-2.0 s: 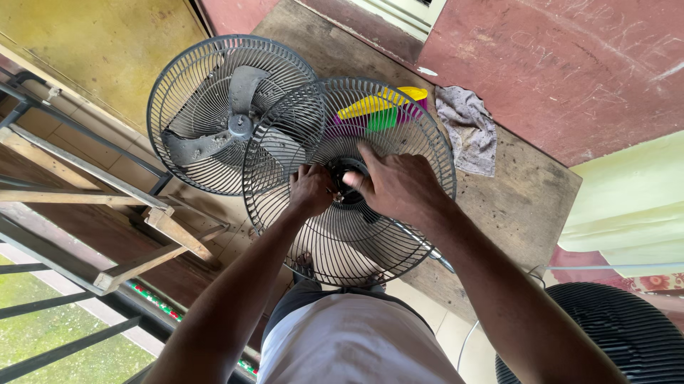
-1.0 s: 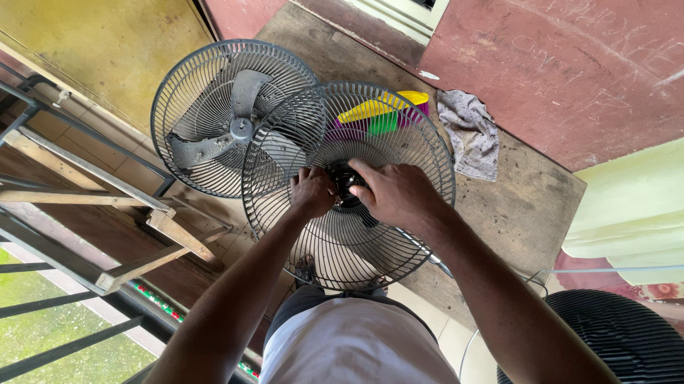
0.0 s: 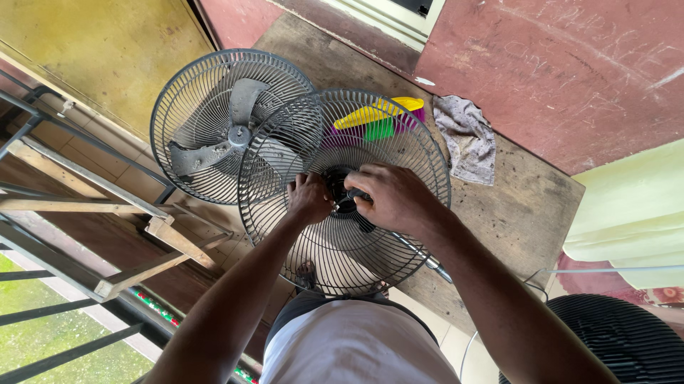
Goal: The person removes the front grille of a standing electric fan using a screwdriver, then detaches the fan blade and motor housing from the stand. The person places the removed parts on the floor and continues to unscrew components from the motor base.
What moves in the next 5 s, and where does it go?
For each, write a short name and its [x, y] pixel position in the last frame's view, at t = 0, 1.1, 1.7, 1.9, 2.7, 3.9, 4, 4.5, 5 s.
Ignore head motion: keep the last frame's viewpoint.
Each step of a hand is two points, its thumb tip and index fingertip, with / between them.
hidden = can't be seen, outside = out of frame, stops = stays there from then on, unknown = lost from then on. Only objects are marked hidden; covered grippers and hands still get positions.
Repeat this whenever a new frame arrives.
black-handled screwdriver: [355, 194] [364, 194] [413, 196] [427, 199] [502, 186] [491, 208] [485, 192] [474, 185] [453, 86]
round wire fan grille with centre hole: [344, 192] [344, 192] [344, 192] [344, 192] [344, 192] [344, 192] [344, 192] [346, 200] [296, 129]
small silver metal clip: hidden [340, 209] [342, 210] [342, 211] [418, 217] [455, 245] stops
left hand: [330, 205]/[330, 201] [332, 209]/[335, 206] [338, 207]/[340, 204] [345, 210]/[343, 198] [423, 218]/[420, 218] [370, 218]/[366, 213] [324, 209]/[314, 201] [239, 220]/[234, 216] [160, 173]/[162, 160]
right hand: [361, 203]/[354, 189] [353, 202]/[361, 188] [432, 186]/[433, 193] [467, 193]/[466, 197] [510, 231]/[503, 223] [466, 225]/[461, 237] [463, 217]/[453, 220] [459, 197]/[457, 204] [419, 135]/[417, 137]

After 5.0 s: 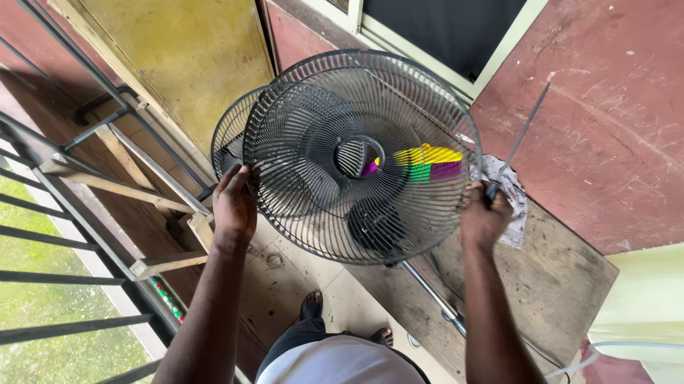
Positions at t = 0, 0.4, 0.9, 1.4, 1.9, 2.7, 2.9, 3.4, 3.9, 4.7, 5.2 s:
black-handled screwdriver: [515, 147] [418, 121] [434, 168] [534, 260] [501, 314] [512, 308] [516, 289] [474, 254] [436, 246] stops
round wire fan grille with centre hole: [361, 157] [310, 147] [298, 155] [304, 143] stops
small metal screw: hidden hidden hidden hidden hidden hidden hidden [425, 200] [386, 196] [381, 203] [383, 205]
left hand: [241, 169]/[243, 159] [248, 192]/[245, 183] [247, 188]/[219, 181] [383, 202]/[382, 184] [460, 275]/[461, 271] [461, 267]/[457, 265] [460, 241]/[461, 238] [418, 195]/[422, 195] [378, 193]/[385, 193] [373, 196]/[379, 199] [376, 198]/[378, 200]
right hand: [474, 184]/[471, 186] [398, 150]/[401, 155] [424, 182]/[421, 182] [503, 277]/[502, 277] [513, 337]/[511, 332] [526, 335]/[523, 331] [524, 316]/[525, 310] [486, 281]/[490, 267] [455, 274]/[458, 259] stops

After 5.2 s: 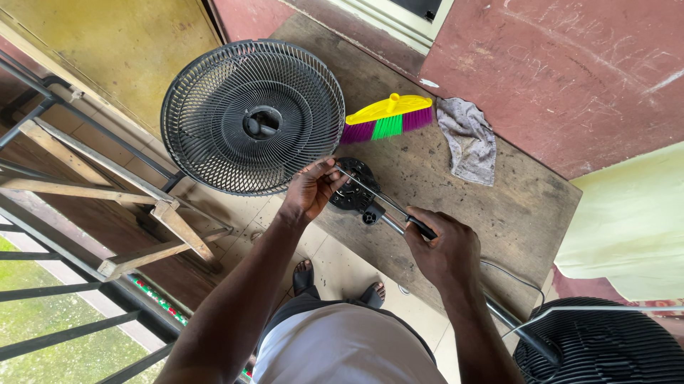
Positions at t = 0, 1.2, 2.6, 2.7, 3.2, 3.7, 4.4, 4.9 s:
black-handled screwdriver: [389, 204] [387, 201] [385, 198] [385, 197] [390, 200] [414, 211] [411, 222] [414, 220]
left hand: [329, 162]/[331, 164] [327, 160]/[333, 156] [321, 155]/[332, 150] [321, 155]/[332, 152] [321, 162]/[335, 160] [328, 191]/[331, 190] [363, 224]/[324, 174] [355, 219]/[319, 173]
right hand: [410, 228]/[412, 210] [405, 223]/[408, 206] [404, 219]/[408, 202] [405, 220]/[409, 203] [411, 224]/[413, 208] [438, 233]/[439, 222] [430, 239]/[431, 231] [436, 241]/[438, 233]

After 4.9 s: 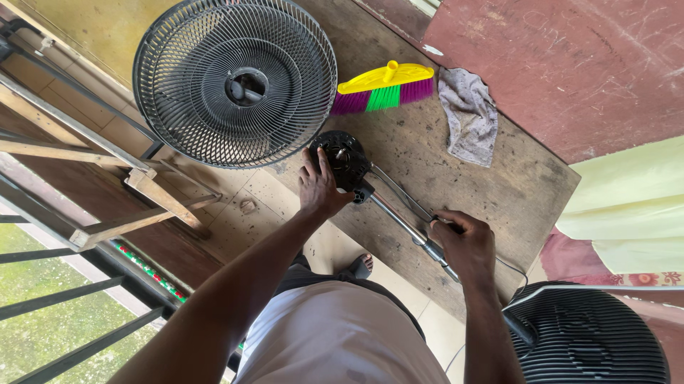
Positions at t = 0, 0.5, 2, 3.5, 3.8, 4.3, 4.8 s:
black-handled screwdriver: [415, 203] [411, 205] [408, 203] [413, 202] [415, 203] [417, 204] [423, 189]
left hand: [352, 198]/[316, 148] [350, 188]/[343, 181] [370, 164]/[369, 163] [367, 168]/[366, 168] stops
right hand: [436, 225]/[439, 217] [425, 222]/[427, 215] [423, 224]/[427, 215] [431, 221]/[433, 214] [432, 222]/[433, 216] [433, 222]/[435, 214] [441, 212]/[443, 198]

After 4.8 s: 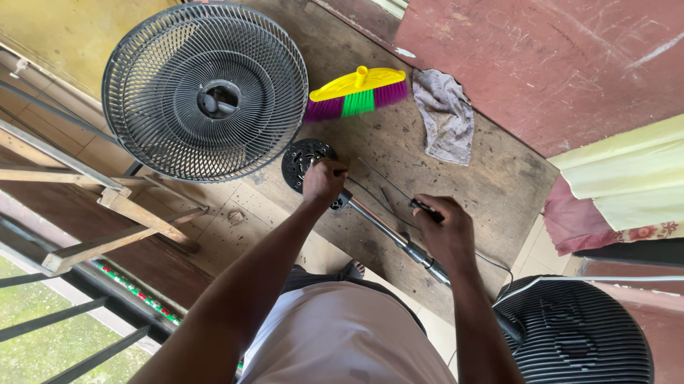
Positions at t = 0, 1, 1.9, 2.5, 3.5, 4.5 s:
black-handled screwdriver: [399, 190] [392, 166] [379, 161] [378, 159] [361, 154] [355, 153]
right hand: [417, 212]/[419, 197] [406, 170]/[415, 160] [388, 161]/[399, 153] [389, 153]/[400, 149] [358, 144]/[379, 142] [359, 155]/[380, 145]

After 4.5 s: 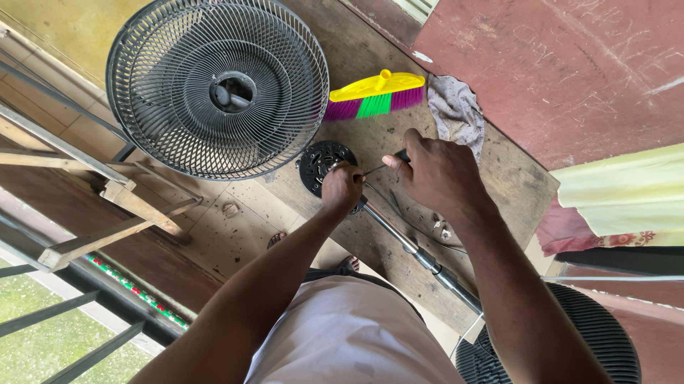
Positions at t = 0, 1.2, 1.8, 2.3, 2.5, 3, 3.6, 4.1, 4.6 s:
black-handled screwdriver: [389, 162] [385, 164] [396, 154] [395, 157] [395, 161] [388, 159] [389, 158] [388, 161] [401, 150]
left hand: [362, 177]/[360, 177] [359, 184]/[359, 174] [354, 209]/[360, 204] stops
right hand: [394, 165]/[416, 155] [392, 158]/[412, 150] [403, 153]/[431, 145] [405, 148]/[406, 122] [398, 138]/[417, 123] [388, 149]/[408, 130] [382, 141]/[384, 116] [391, 145]/[411, 128] [414, 145]/[417, 141]

